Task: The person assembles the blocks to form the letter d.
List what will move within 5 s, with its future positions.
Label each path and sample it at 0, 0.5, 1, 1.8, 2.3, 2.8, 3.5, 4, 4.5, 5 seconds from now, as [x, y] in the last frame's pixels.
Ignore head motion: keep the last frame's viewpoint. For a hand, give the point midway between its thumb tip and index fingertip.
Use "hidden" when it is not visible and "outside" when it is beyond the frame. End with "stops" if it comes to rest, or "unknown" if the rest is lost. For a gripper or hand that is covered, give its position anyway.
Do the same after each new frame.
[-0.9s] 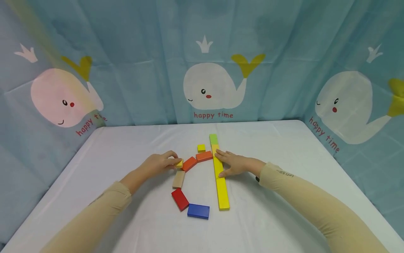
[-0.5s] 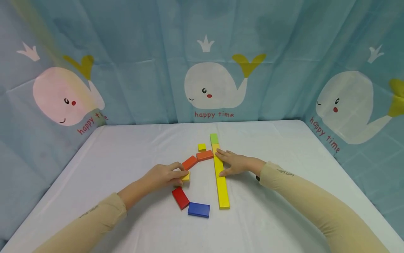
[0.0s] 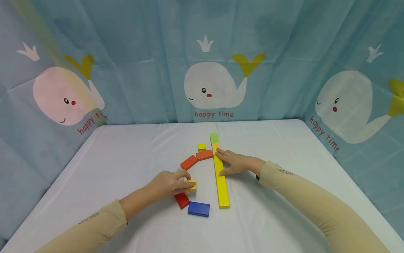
pale yellow wooden cube: [192, 185] [206, 197] [218, 207] [215, 208] stops
left hand: [185, 191] [201, 205] [212, 212] [210, 211] [209, 212] [207, 213] [196, 213] [173, 186] [170, 172] [180, 156]

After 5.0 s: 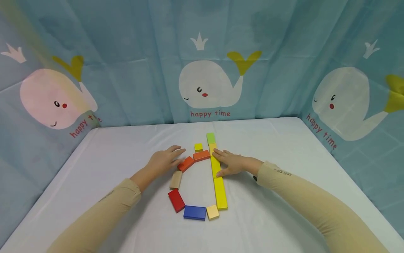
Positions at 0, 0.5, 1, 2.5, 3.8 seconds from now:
bright yellow cube: [199, 148] [199, 148] [199, 148] [197, 174] hidden
left hand: [177, 157] [190, 151] [192, 151] [190, 180] unknown

